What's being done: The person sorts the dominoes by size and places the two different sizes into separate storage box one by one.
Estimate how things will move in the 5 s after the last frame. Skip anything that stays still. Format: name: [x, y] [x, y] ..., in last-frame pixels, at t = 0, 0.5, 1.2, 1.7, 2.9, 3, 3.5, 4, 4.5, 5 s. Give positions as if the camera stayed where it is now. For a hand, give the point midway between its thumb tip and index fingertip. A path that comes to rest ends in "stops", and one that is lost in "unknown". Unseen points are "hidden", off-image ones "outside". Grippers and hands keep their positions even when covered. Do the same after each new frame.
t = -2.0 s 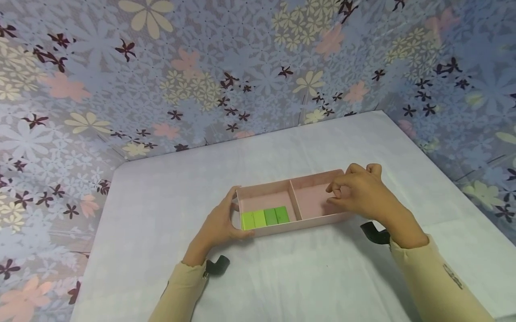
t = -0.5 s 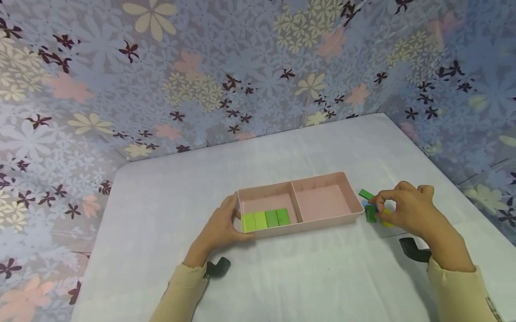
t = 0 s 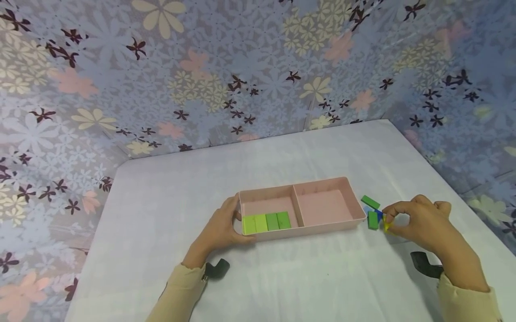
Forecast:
yellow domino: [387, 224] [387, 224] [389, 224] [388, 224] [390, 213] [389, 210] [382, 201] [376, 198] [366, 196] [365, 194]
right hand: [392, 226] [393, 226] [393, 229] [392, 231] [398, 224] [398, 222] [395, 214] [387, 210] [379, 209] [377, 208]

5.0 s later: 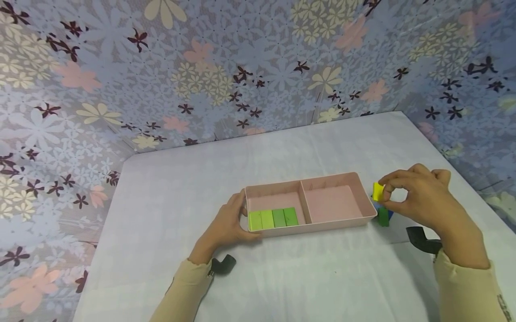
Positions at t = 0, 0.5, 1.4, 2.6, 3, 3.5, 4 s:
yellow domino: [377, 191] [372, 192] [361, 194] [340, 198] [336, 199] [329, 201] [325, 204]
right hand: [389, 205] [384, 205] [373, 205] [350, 208] [347, 209] [342, 210] [336, 211]

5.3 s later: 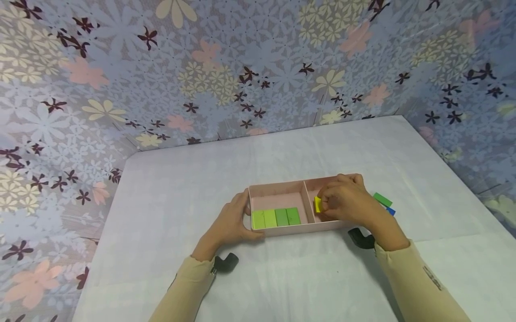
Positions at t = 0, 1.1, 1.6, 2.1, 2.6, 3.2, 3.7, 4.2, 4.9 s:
right hand: [330, 212] [326, 212] [324, 211] [324, 211] [322, 211] [322, 211] [320, 209] [323, 209] [350, 208]

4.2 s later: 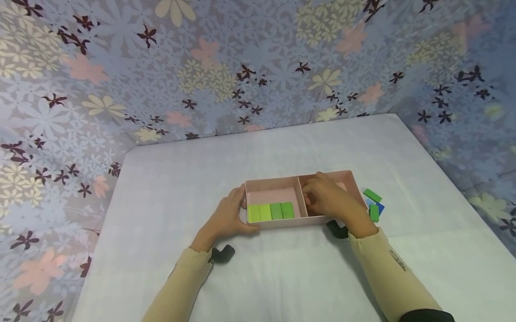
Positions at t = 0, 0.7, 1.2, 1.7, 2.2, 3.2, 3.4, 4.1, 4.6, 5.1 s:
right hand: [316, 204] [342, 203] [367, 206] [378, 209] [382, 215] [383, 219] [383, 219] [383, 218] stops

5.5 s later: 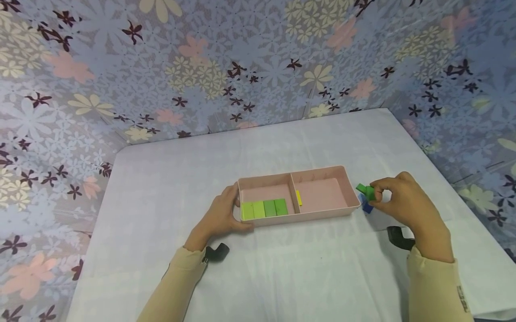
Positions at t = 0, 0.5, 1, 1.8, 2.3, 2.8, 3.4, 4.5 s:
green domino: [370, 193] [370, 189] [365, 187] [361, 185] [355, 186] [347, 186] [333, 188] [324, 190]
right hand: [381, 204] [381, 201] [377, 199] [372, 197] [367, 196] [359, 197] [346, 198] [336, 196]

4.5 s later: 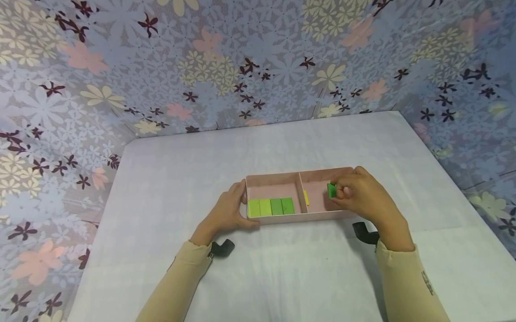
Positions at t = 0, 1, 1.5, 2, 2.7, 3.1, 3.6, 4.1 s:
green domino: [332, 191] [319, 194] [315, 194] [312, 194] stops
right hand: [345, 198] [331, 201] [328, 200] [324, 200] [322, 202] [321, 202] [321, 202] [324, 198]

